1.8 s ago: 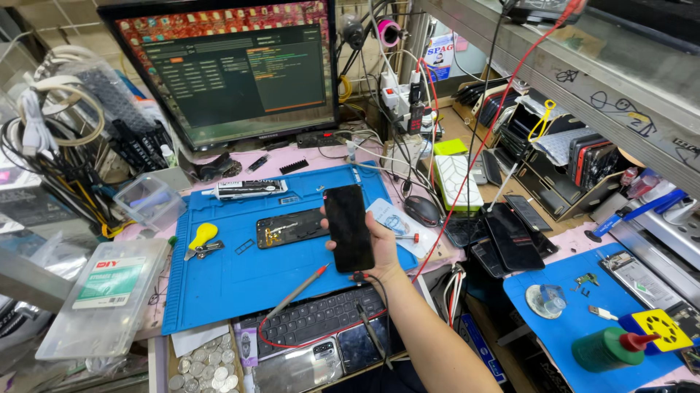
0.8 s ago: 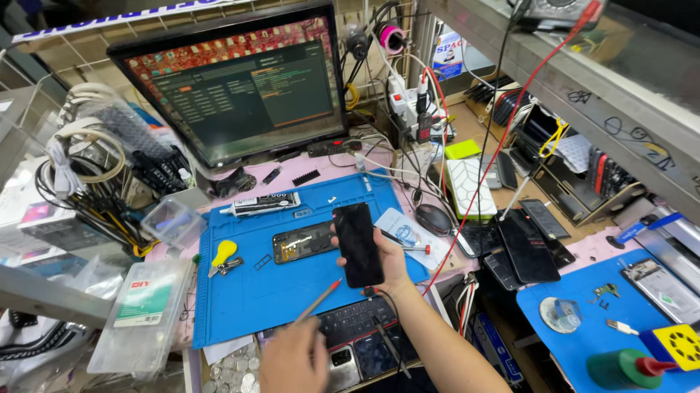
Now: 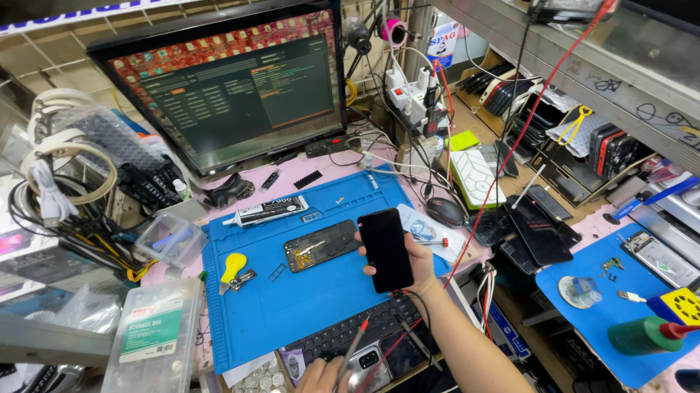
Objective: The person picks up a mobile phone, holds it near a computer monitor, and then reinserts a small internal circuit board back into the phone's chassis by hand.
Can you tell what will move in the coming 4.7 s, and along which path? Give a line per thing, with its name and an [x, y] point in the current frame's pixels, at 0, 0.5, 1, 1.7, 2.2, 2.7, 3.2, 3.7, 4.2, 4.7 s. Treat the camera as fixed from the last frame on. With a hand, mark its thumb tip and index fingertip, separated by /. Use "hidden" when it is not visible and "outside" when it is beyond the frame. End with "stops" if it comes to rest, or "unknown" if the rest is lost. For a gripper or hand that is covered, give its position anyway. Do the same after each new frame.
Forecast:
black smartphone with open back: [385, 250] [390, 267] [386, 319] [356, 319] [358, 321] [353, 323] stops
left hand: [347, 372]/[341, 356] [338, 367]/[334, 350] [336, 358]/[336, 340] [330, 336]/[331, 307] [332, 329]/[348, 313] [330, 340]/[341, 318] [331, 341]/[343, 324] [329, 342]/[338, 323] [308, 335]/[308, 321] [306, 336]/[305, 325]
right hand: [412, 233]/[368, 223] [422, 256]/[367, 242] [436, 342]/[390, 317] [357, 353]/[327, 319] [365, 368]/[345, 299] [373, 362]/[348, 318] [366, 362]/[337, 338] stops

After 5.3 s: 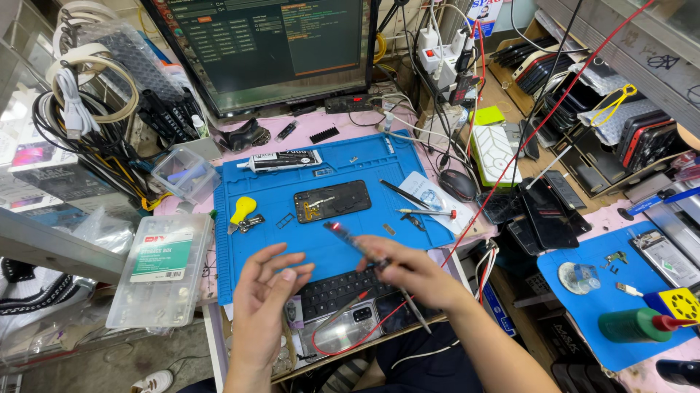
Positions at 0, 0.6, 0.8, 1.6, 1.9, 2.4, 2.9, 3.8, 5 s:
black smartphone with open back: [361, 249] [396, 229] [404, 232] [412, 218] [405, 221] [405, 235] [403, 231] [384, 197] [381, 217]
left hand: [291, 273]/[286, 248] [297, 276]/[292, 254] [301, 278]/[296, 255] [312, 280]/[308, 259] [314, 280]/[310, 261] [308, 256]/[305, 243] [309, 250]/[311, 240] [311, 247]/[313, 236] [312, 244]/[313, 233]
right hand: [386, 275]/[360, 246] [432, 234]/[392, 207] [442, 237]/[392, 209] [450, 221]/[398, 201] [443, 227]/[394, 204] [446, 247]/[394, 212] [444, 242]/[386, 208] [413, 200]/[386, 174] [415, 213]/[364, 205]

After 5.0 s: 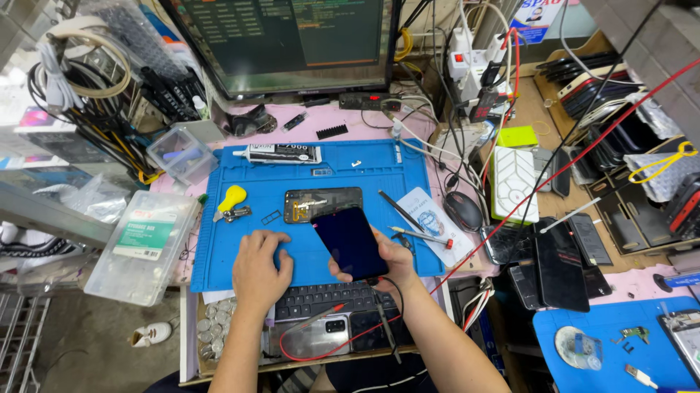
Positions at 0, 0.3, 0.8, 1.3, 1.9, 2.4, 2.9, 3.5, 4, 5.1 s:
black smartphone with open back: [350, 243] [348, 246] [361, 223] [358, 224] [352, 225] [357, 223] [346, 248] [319, 272] [324, 283] [319, 294]
left hand: [284, 253]/[287, 241] [285, 252]/[288, 240] [286, 251]/[291, 238] [286, 254]/[290, 241] [279, 257]/[283, 245] [281, 259]/[284, 246] [276, 260]/[279, 248] [303, 277]/[315, 256] [299, 275]/[314, 262] [304, 281]/[311, 265]
right hand: [387, 246]/[336, 225] [388, 250]/[335, 237] [394, 230]/[355, 197] [387, 226]/[363, 201] [380, 227]/[362, 199] [383, 233]/[366, 196] [374, 268]/[343, 224] [323, 301]/[301, 273] [357, 291]/[354, 260] [345, 318]/[339, 308]

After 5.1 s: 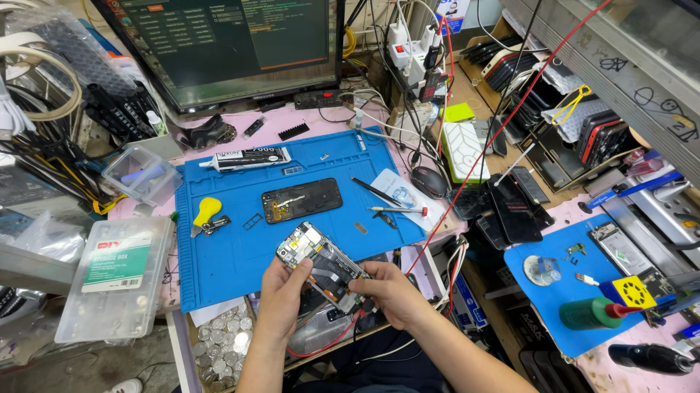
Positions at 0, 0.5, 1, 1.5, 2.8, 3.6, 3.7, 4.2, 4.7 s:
black smartphone with open back: [323, 269] [338, 279] [340, 276] [344, 281] [346, 285] [346, 284] [346, 284] [348, 275] [345, 277]
small green phone circuit board: [302, 246] [321, 252] [325, 247] [331, 251] [334, 257] [335, 257] [338, 257] [341, 247] [335, 247]
left hand: [307, 260]/[308, 246] [321, 268]/[325, 249] [305, 268]/[302, 242] [309, 265]/[309, 246] [316, 275]/[310, 255] [311, 256]/[315, 245] [313, 256]/[314, 239] [327, 279]/[322, 266] [313, 265]/[292, 234]
right hand: [352, 284]/[344, 278] [360, 273]/[349, 268] [357, 274]/[348, 256] [350, 282]/[349, 234] [353, 289]/[350, 239] [351, 291]/[351, 246] stops

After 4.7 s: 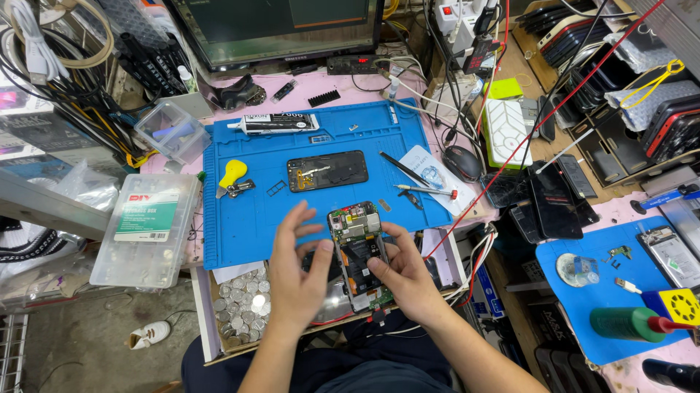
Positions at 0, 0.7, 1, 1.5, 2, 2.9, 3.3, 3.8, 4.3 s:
black smartphone with open back: [362, 255] [368, 258] [369, 258] [367, 258] [368, 260] [363, 260] [362, 267] [361, 269] [358, 279]
small green phone circuit board: [354, 224] [363, 226] [365, 225] [362, 223] [363, 224] [356, 225] [355, 232] [353, 236] [352, 244]
left hand: [330, 241]/[311, 208] [328, 239]/[330, 206] [339, 248]/[340, 234] [346, 242]/[343, 229] [334, 238]/[334, 227] [336, 234]/[331, 205] [329, 225]/[335, 206] [333, 227]/[340, 211] [344, 231]/[350, 235]
right hand: [372, 262]/[374, 227] [378, 262]/[385, 226] [379, 262]/[386, 227] [383, 259]/[386, 226] [378, 265]/[384, 226] [372, 269]/[380, 221] [372, 275]/[384, 221] [369, 280]/[376, 230] [368, 287]/[375, 240]

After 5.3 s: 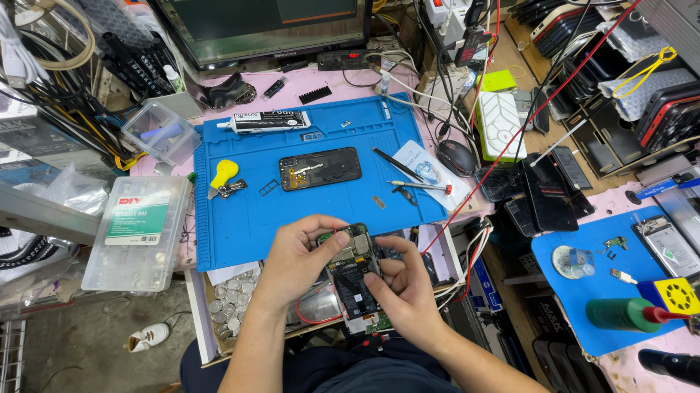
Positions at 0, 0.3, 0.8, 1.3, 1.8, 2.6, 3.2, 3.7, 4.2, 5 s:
black smartphone with open back: [354, 279] [359, 279] [358, 283] [360, 286] [361, 290] [359, 295] [361, 286] [359, 293] stops
small green phone circuit board: [346, 245] [347, 242] [348, 251] [351, 254] [353, 257] [349, 259] [352, 251] [347, 258] [354, 261] [348, 265]
left hand: [346, 239]/[350, 229] [351, 249]/[359, 218] [348, 254]/[361, 231] [349, 258]/[362, 240] [350, 257]/[366, 238] [351, 260]/[365, 234] [356, 255]/[352, 218] [360, 261]/[360, 255] [358, 267]/[352, 241] [362, 267]/[365, 242]
right hand: [370, 279]/[378, 240] [377, 271]/[378, 246] [375, 270]/[372, 250] [374, 274]/[367, 264] [376, 278]/[374, 262] [373, 272]/[375, 262] [377, 271]/[381, 240] [375, 267]/[369, 257] [377, 264]/[381, 264] [376, 276]/[368, 257]

